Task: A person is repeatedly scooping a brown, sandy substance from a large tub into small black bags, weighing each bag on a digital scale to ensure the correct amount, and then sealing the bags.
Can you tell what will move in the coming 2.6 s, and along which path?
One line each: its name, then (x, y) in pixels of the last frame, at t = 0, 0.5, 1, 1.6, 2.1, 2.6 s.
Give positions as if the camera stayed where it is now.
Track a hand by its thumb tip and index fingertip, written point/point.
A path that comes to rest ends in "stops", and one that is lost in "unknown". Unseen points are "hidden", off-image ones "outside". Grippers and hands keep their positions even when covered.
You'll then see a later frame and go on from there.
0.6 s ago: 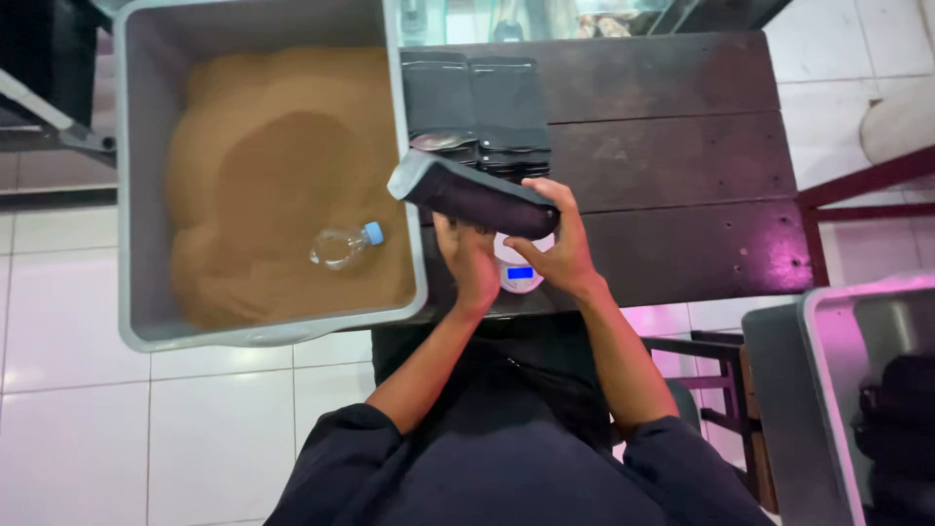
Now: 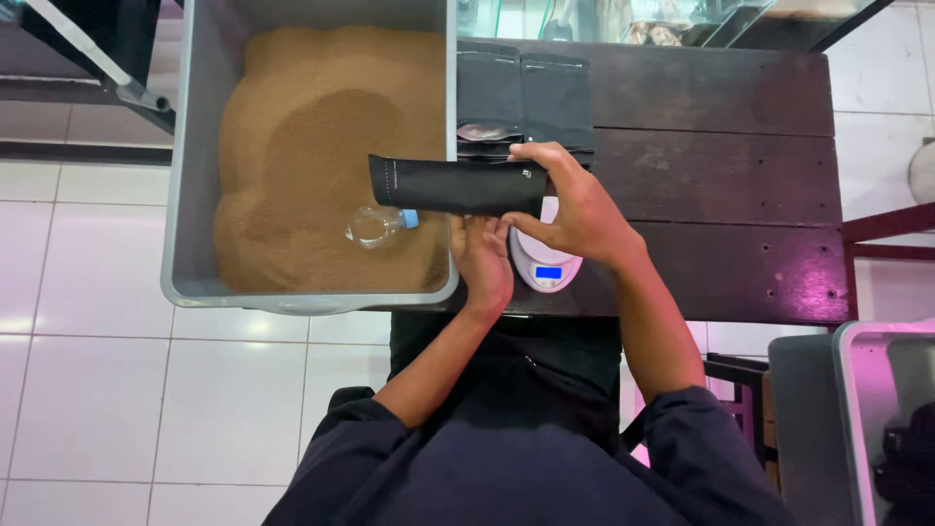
black stand-up pouch: (459, 187) (478, 178) (559, 200) (570, 214) stops
left hand: (480, 208)/(468, 187) (477, 207)/(468, 181) (520, 212)/(531, 192) (506, 212)/(514, 189) (498, 217)/(503, 198) (544, 221)/(538, 211)
right hand: (510, 217)/(514, 147) (522, 213)/(540, 155) (543, 243)/(571, 198) (608, 228)/(614, 202) (613, 228)/(618, 209) (593, 223)/(601, 210)

